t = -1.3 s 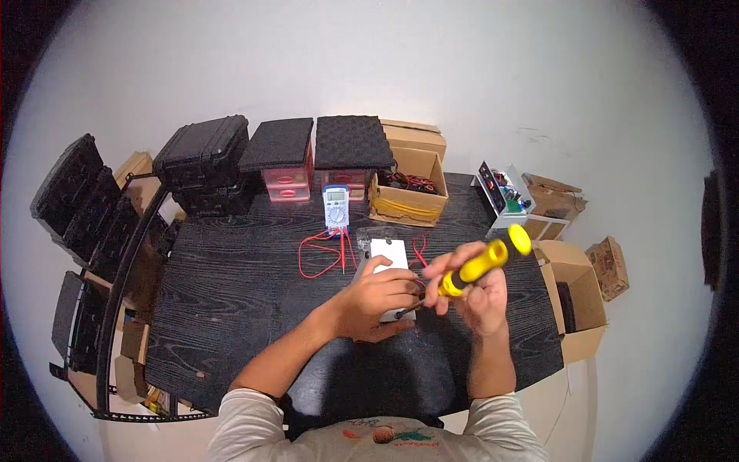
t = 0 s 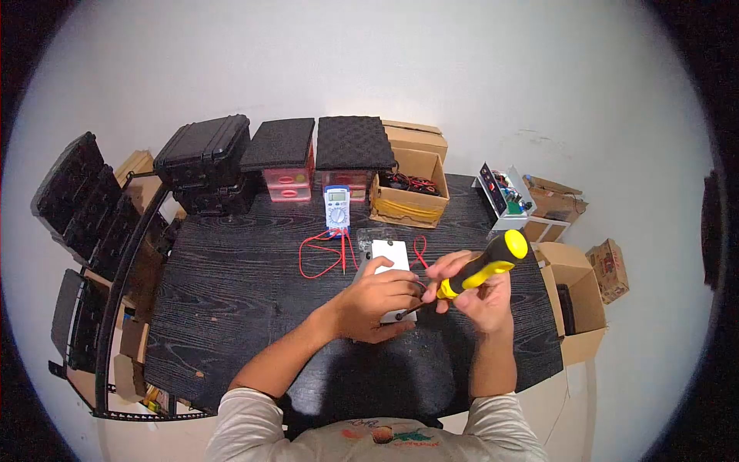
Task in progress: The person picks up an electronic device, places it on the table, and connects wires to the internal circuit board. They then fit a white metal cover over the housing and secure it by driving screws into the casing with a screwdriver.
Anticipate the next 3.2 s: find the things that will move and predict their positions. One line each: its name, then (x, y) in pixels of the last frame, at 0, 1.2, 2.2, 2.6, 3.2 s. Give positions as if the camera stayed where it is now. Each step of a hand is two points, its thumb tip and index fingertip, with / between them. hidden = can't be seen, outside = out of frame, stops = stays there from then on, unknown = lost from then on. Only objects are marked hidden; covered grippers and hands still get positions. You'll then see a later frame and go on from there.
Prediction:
yellow and black screwdriver: (465, 277) (453, 246) (453, 264) stops
electronic device with white metal cover: (390, 281) (390, 282) (338, 294) (350, 313) (401, 326)
left hand: (407, 325)/(419, 305) (400, 320)/(418, 307) (332, 303)/(332, 269) (310, 328)/(302, 283) (373, 349)/(364, 301)
right hand: (449, 305)/(448, 256) (446, 246)/(457, 249) (369, 308)/(359, 309) (390, 320)/(391, 311) (438, 334)/(448, 318)

